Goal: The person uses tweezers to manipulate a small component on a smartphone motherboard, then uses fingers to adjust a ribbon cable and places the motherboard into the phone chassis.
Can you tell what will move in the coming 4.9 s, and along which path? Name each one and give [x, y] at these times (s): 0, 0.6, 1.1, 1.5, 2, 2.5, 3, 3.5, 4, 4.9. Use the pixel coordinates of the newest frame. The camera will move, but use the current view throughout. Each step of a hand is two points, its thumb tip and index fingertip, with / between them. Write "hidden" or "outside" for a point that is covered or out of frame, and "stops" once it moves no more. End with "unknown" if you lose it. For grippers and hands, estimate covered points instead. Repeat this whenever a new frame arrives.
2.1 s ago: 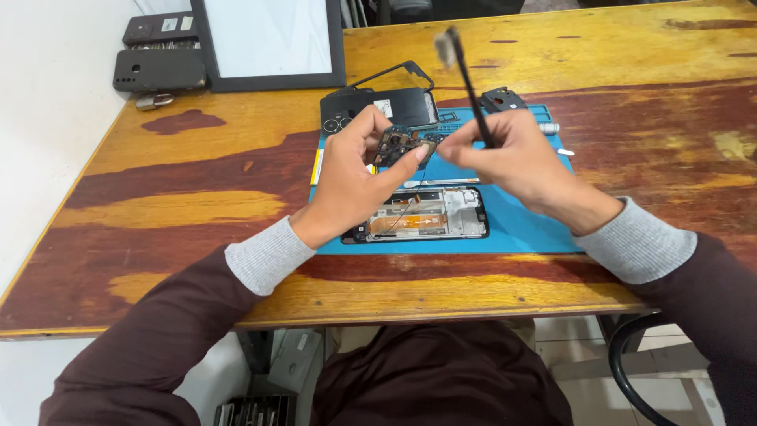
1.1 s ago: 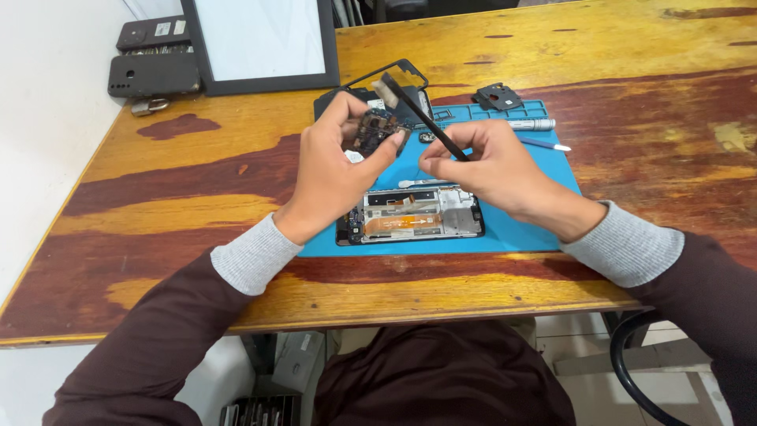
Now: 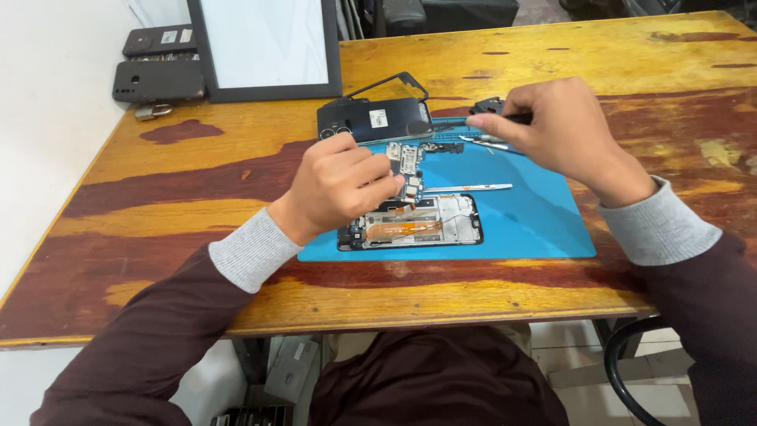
black cleaning brush: [471, 122] [472, 131] [471, 150] [475, 154] [473, 156] [473, 116] [465, 122] [463, 124] [456, 141] [446, 148]
blue phone motherboard: [403, 169] [406, 166] [403, 166] [401, 161] [396, 153] [396, 162] [394, 147] [406, 151] stops
left hand: [400, 176]/[387, 185] [398, 173]/[391, 182] [392, 172]/[383, 182] [387, 169]/[380, 179] [385, 162]/[372, 175] [406, 172]/[398, 168] [395, 151]/[397, 143] [408, 156]/[414, 147] [405, 159]/[410, 145] [405, 158]/[413, 136]
right hand: [475, 123]/[510, 128] [478, 133]/[512, 150] [480, 152]/[506, 162] [485, 154]/[514, 170] [482, 154]/[512, 168] [485, 119]/[499, 130] [477, 126]/[493, 132] [478, 130]/[495, 132] [471, 148]/[492, 147] [462, 151]/[484, 158]

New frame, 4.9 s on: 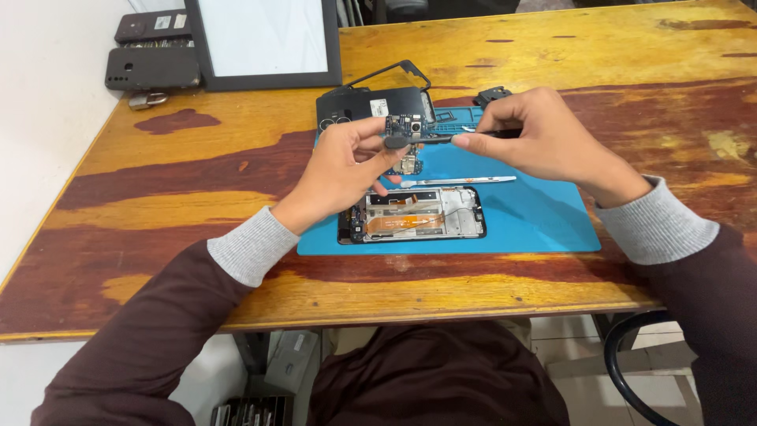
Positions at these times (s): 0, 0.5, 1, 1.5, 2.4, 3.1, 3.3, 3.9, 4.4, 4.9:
black cleaning brush: [447, 140] [437, 134] [450, 144] [454, 129] [435, 164] [431, 159] [426, 167] [427, 170] [425, 187] [441, 140]
blue phone motherboard: [405, 143] [404, 142] [399, 122] [392, 119] [372, 141] [362, 146] [365, 143] [367, 154] [374, 161] [375, 161]
left hand: [405, 150]/[413, 127] [406, 149]/[411, 130] [407, 152]/[406, 122] [366, 105]/[394, 113] [366, 120]/[378, 135] [345, 98]/[387, 131] [346, 101]/[386, 128] [353, 109]/[393, 141] [366, 115]/[403, 154] [356, 117]/[393, 138]
right hand: [464, 144]/[486, 151] [456, 142]/[470, 155] [462, 151]/[473, 160] [471, 139]/[480, 148] [451, 172]/[462, 170] [444, 168]/[466, 169] [439, 179]/[467, 180] [447, 180]/[461, 181] [441, 196]/[459, 195] [456, 152]/[471, 151]

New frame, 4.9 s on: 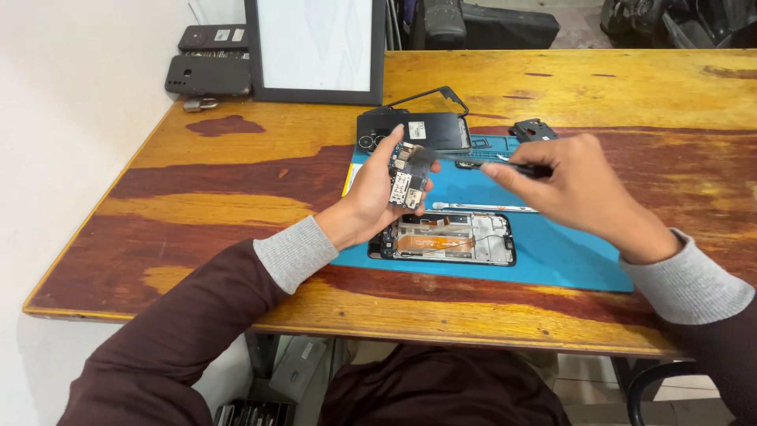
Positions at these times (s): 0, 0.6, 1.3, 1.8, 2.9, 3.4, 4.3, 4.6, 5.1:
black cleaning brush: [478, 160] [482, 160] [489, 151] [475, 160] [510, 179] [522, 183] [550, 191] stops
blue phone motherboard: [410, 175] [408, 175] [412, 177] [414, 178] [436, 191] [452, 201] [499, 179] [499, 183] [499, 187]
left hand: [396, 131]/[430, 154] [398, 128]/[432, 155] [392, 122]/[436, 172] [378, 127]/[436, 170] [451, 169]/[451, 174] [462, 199]/[440, 195] [488, 239]/[479, 233] [483, 230]/[475, 226] [482, 231]/[481, 225]
right hand: [493, 173]/[506, 173] [497, 174]/[511, 169] [508, 158]/[524, 161] [488, 169]/[500, 175] [523, 184]/[539, 166] [469, 204]/[460, 182] [512, 174]/[512, 173] [512, 176]/[510, 176] [513, 182]/[507, 180]

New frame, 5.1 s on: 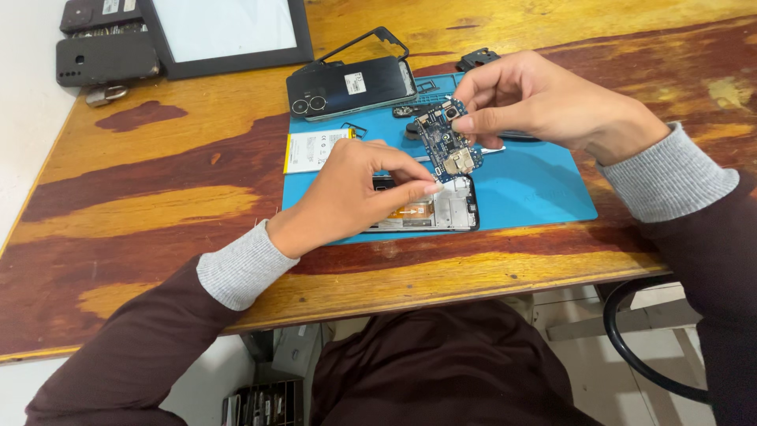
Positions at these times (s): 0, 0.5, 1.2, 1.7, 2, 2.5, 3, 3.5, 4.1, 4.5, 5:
blue phone motherboard: [448, 140] [443, 140] [420, 118] [419, 118] [420, 117] [417, 115] [417, 115] [415, 115] stops
thin black antenna cable: [410, 205] [406, 207] [384, 195] stops
left hand: [434, 192]/[433, 186] [432, 189]/[428, 183] [419, 162]/[414, 175] [421, 159]/[415, 171] stops
right hand: [462, 132]/[456, 130] [458, 132]/[452, 129] [447, 154]/[439, 150] [444, 145]/[441, 156] [444, 151]/[443, 156] [440, 162]/[424, 152] [438, 158]/[423, 155] [436, 157]/[415, 150] [437, 157]/[425, 153] stops

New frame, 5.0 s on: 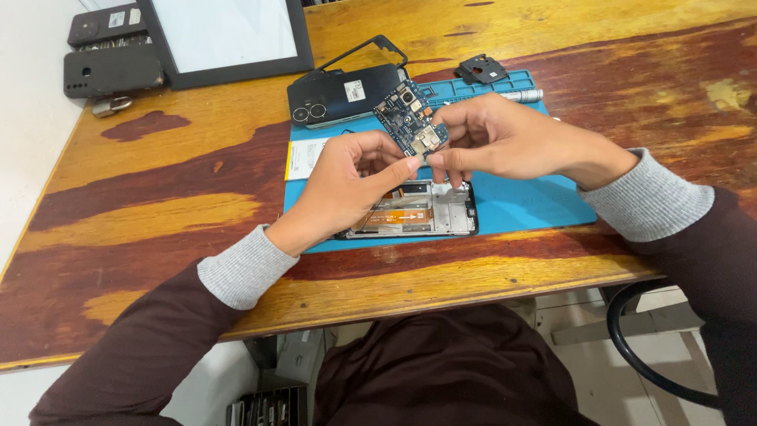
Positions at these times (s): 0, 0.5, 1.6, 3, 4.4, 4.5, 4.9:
left hand: [417, 167]/[409, 172] [416, 167]/[407, 172] [417, 169]/[405, 174] [415, 165]/[411, 171] [409, 155]/[411, 144] stops
right hand: [436, 164]/[422, 161] [432, 161]/[421, 161] [434, 162]/[427, 164] [439, 155]/[430, 159] [447, 146]/[444, 155] [448, 147]/[443, 156] [448, 156]/[440, 157]

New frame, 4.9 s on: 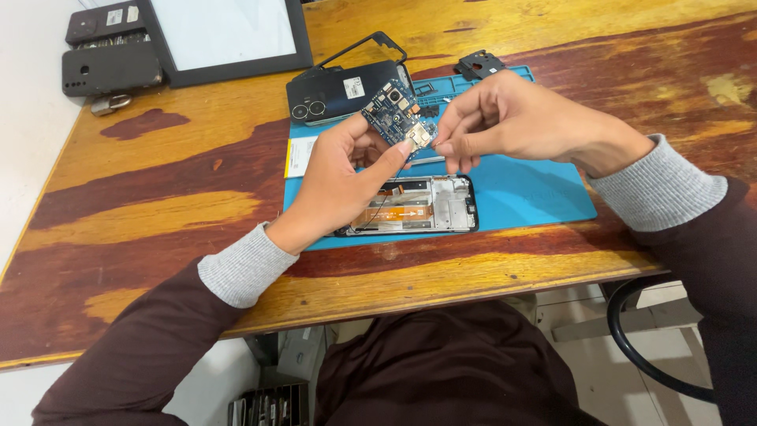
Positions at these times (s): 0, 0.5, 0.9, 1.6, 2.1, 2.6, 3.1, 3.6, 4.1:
blue phone motherboard: [396, 118] [392, 116] [387, 142] [381, 147] [378, 149] stops
right hand: [446, 152]/[439, 153] [437, 146]/[435, 148] [430, 140]/[429, 142] [426, 147]/[419, 148] [427, 142]/[420, 147] [425, 137]/[418, 147] [420, 147]/[420, 151] [421, 148]/[421, 153] [423, 149]/[417, 159]

